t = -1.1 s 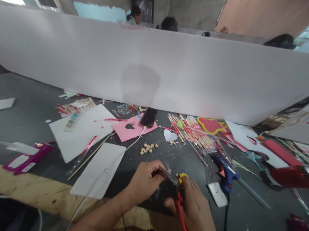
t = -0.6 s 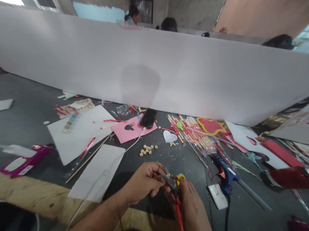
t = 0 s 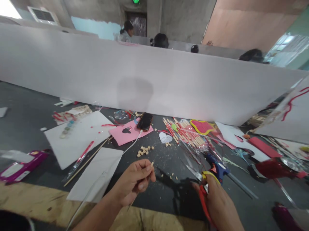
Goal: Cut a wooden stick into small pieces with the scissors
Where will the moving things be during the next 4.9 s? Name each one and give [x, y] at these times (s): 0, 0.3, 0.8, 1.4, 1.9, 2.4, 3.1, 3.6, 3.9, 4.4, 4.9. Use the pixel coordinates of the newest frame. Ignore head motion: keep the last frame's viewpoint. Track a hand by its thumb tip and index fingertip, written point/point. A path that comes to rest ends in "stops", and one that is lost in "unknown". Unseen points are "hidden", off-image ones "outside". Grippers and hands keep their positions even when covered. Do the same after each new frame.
scissors with red and yellow handles: [203, 182] [209, 186] [201, 195] [190, 171] [181, 171] [176, 172] [175, 174] [176, 173] [177, 173] [181, 170] [180, 171]
wooden stick: [147, 173] [143, 183] [143, 204] [160, 159] [159, 156] [159, 162] [159, 164] [162, 164] [164, 163] [158, 162] [158, 162]
left hand: [154, 165]/[149, 173] [148, 183]/[143, 190] [147, 216]/[143, 221] [165, 159]/[164, 163] [162, 157]/[163, 159] [163, 161]/[163, 162] [162, 163]/[163, 167] [163, 163]/[164, 165] [164, 163]/[166, 164] [126, 173]/[131, 165] [120, 181]/[123, 170]
right hand: [197, 184]/[201, 180] [209, 193]/[211, 185] [201, 203]/[203, 200] [182, 176]/[185, 172] [175, 182]/[181, 172] [172, 186]/[177, 174] [170, 186]/[175, 174] [172, 182]/[176, 172] [173, 179]/[176, 169] [176, 174]/[180, 167] [175, 175]/[178, 166]

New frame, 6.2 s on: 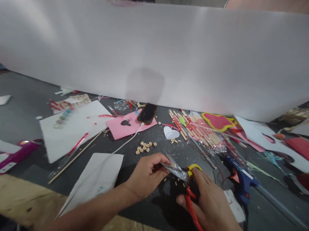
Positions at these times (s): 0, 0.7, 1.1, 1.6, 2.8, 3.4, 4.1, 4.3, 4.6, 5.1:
scissors with red and yellow handles: [186, 179] [185, 182] [186, 181] [186, 183] [184, 184] [183, 183] [184, 184] [183, 182] [183, 181] [184, 185]
wooden stick: [166, 166] [167, 167] [166, 168] [167, 169] [167, 171] [167, 171] [167, 170] [166, 170] [166, 170] [168, 172]
left hand: [168, 169]/[171, 170] [171, 169]/[171, 173] [170, 168]/[170, 174] [170, 169]/[170, 172] [173, 172]/[172, 176] [173, 174]/[171, 175] [173, 171]/[170, 174] [171, 172]/[169, 173] [172, 173]/[170, 174] [174, 173]/[172, 176]
right hand: [181, 194]/[187, 176] [180, 192]/[185, 178] [177, 198]/[186, 177] [177, 192]/[185, 177] [180, 190]/[181, 174] [177, 196]/[180, 171] [178, 193]/[180, 173] [175, 199]/[180, 171] [175, 201]/[180, 170] [179, 193]/[181, 175]

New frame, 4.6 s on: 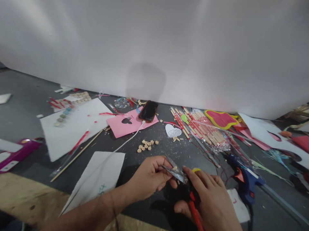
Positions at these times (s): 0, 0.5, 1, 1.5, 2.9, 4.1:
right hand: [178, 200]/[183, 169] [183, 193]/[183, 174] [179, 198]/[183, 169] [179, 195]/[184, 169] [183, 190]/[183, 174] [184, 188]/[185, 171]

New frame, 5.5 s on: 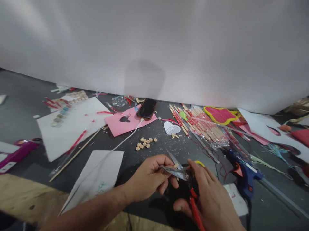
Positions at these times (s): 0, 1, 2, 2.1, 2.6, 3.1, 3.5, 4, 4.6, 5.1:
left hand: [175, 173]/[173, 173] [174, 177]/[174, 175] [175, 177]/[174, 177] [176, 180]/[174, 178] [178, 176]/[174, 177] [175, 174]/[173, 174] [178, 176]/[173, 175] [178, 179]/[173, 177] [179, 177]/[173, 177] [175, 180]/[173, 176]
right hand: [182, 193]/[189, 160] [177, 195]/[185, 163] [178, 191]/[183, 165] [178, 191]/[184, 164] [181, 191]/[185, 170] [179, 188]/[184, 165] [178, 195]/[183, 163] [181, 194]/[183, 163] [183, 187]/[184, 167] [179, 190]/[184, 163]

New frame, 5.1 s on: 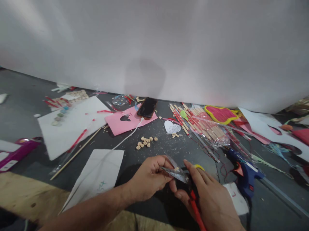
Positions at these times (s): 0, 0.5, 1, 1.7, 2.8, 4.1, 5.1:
left hand: [176, 179]/[173, 175] [180, 177]/[174, 176] [179, 171]/[174, 173] [180, 171]/[174, 175] [176, 167]/[176, 173] stops
right hand: [179, 189]/[184, 162] [181, 186]/[184, 162] [184, 182]/[186, 161] [184, 184]/[185, 164] [183, 183]/[191, 176] [184, 181]/[187, 171] [184, 181]/[190, 171]

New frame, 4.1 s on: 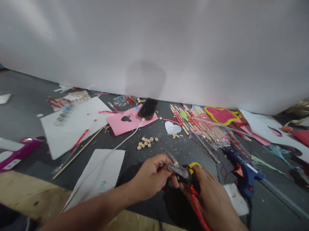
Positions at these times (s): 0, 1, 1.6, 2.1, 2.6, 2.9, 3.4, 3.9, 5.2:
right hand: [184, 181]/[187, 171] [184, 181]/[190, 171] [189, 178]/[190, 172] [183, 183]/[192, 172] [185, 180]/[191, 171] [186, 180]/[192, 172] [188, 179]/[192, 169] [189, 178]/[192, 168] [183, 187]/[190, 170]

